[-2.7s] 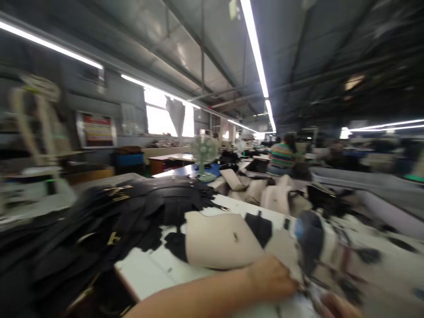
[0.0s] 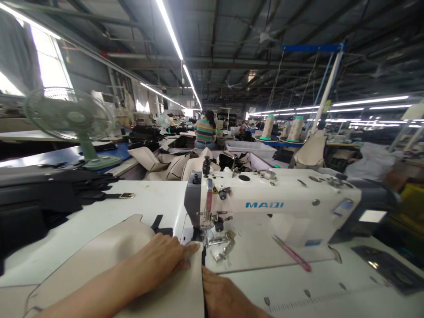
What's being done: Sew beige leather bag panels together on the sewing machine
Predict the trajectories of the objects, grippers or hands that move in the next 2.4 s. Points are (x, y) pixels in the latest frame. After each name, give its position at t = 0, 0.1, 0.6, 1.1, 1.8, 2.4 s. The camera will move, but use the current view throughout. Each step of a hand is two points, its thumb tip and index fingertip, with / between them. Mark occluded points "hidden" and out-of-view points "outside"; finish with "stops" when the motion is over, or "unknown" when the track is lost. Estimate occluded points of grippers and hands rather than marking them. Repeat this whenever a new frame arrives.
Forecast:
beige leather bag panel with metal clasp: (126, 265) (129, 262) (139, 260) (138, 260) (142, 252) (140, 254)
right hand: (192, 297)/(183, 297) (192, 291)/(182, 290) (193, 281)/(180, 285) (187, 283)/(178, 286) (196, 268)/(189, 283) (197, 270)/(186, 276)

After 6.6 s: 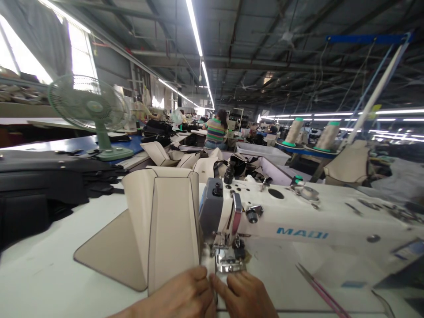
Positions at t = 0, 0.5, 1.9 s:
beige leather bag panel with metal clasp: (166, 234) (168, 218) (158, 234)
right hand: (223, 289)/(214, 279) (222, 280)/(215, 279) (212, 293)/(210, 271)

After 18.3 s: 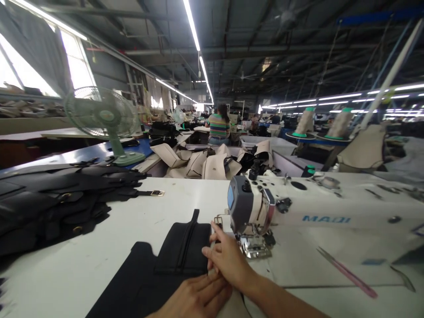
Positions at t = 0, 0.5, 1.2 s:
beige leather flap panel: (233, 302) (228, 307) (219, 289)
left hand: (220, 304)/(235, 287) (213, 296)/(235, 277) (217, 279)/(231, 250)
right hand: (207, 249)/(209, 223) outside/(244, 304) outside

